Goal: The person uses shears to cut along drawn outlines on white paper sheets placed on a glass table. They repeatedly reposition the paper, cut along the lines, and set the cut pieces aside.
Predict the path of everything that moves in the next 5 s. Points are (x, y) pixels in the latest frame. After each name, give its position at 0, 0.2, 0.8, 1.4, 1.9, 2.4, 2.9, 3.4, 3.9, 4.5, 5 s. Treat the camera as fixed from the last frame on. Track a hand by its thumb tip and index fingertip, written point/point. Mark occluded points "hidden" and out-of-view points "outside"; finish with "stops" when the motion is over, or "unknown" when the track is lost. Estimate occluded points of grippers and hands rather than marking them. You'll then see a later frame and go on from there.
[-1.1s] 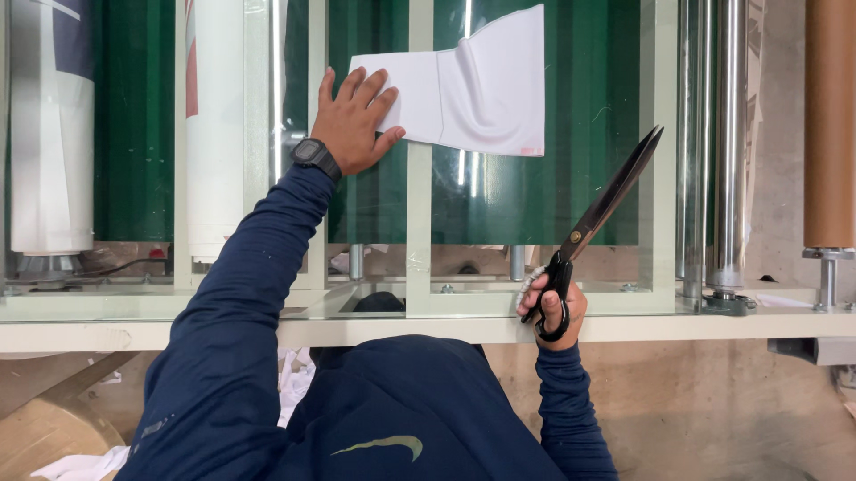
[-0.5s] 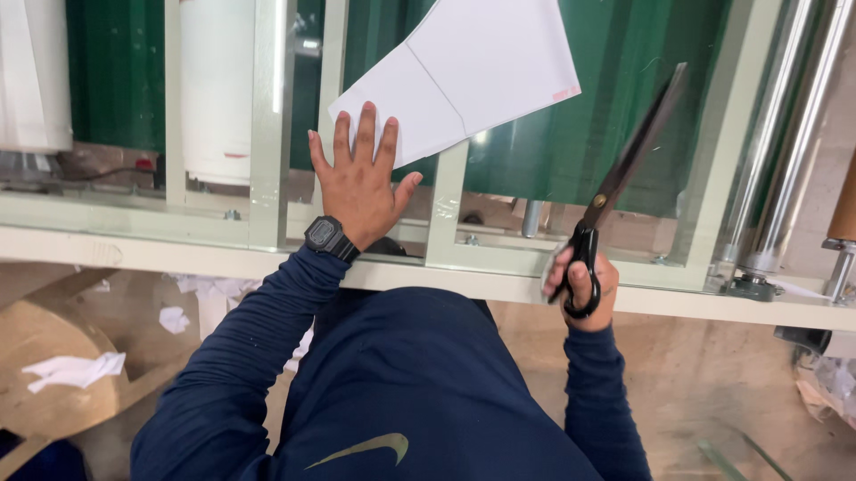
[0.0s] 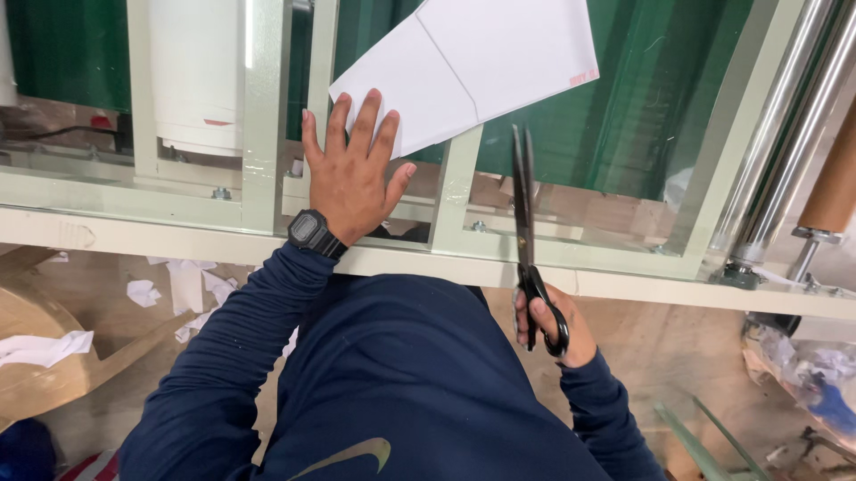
black-handled shears: (526, 240) (501, 227) (496, 204) (494, 200) (495, 201) (494, 200) (491, 184) (493, 184) (514, 186) (517, 179) (519, 178)
right hand: (535, 300)/(518, 305) (512, 289)/(503, 295) (504, 263)/(497, 274) (504, 261)/(498, 273) (498, 258)/(501, 274) (504, 259)/(499, 273) (505, 242)/(496, 258) (502, 243)/(503, 260) (531, 244)/(534, 254) (538, 234)/(549, 247) (538, 232)/(554, 246)

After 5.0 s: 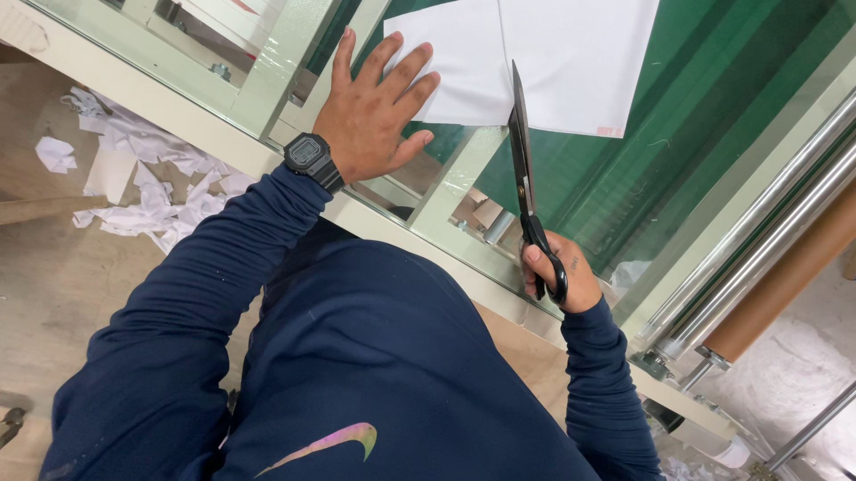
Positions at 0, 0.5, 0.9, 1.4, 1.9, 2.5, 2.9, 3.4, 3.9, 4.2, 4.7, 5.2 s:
black-handled shears: (524, 188) (530, 183) (531, 180) (523, 162) (521, 146) (517, 131) (512, 114) (512, 112) (612, 102) (703, 187) (705, 243) (698, 259)
white pattern sheet with red label: (538, 61) (536, 58) (537, 58) (539, 49) (540, 46) (539, 40) (541, 35) (547, 32) (578, 27) stops
small white offcut: hidden hidden hidden hidden hidden hidden hidden (415, 38) (328, 83) (46, 435) hidden hidden
left hand: (425, 134)/(429, 76) (424, 131)/(423, 76) (423, 129)/(421, 73) (421, 130)/(419, 74) (422, 130)/(418, 73) (420, 129)/(421, 68) (419, 131)/(419, 68) (420, 130)/(419, 67) (305, 163)/(306, 154) (274, 331)/(258, 294) outside outside
right hand: (528, 245)/(530, 263) (528, 240)/(539, 257) (527, 237)/(537, 251) (532, 219)/(534, 238) (528, 203)/(529, 223) (526, 191)/(525, 210) (521, 169)/(520, 194) (512, 170)/(521, 191) (577, 190)/(576, 185) (654, 214)/(642, 223) (653, 270)/(625, 257) (642, 281)/(619, 273)

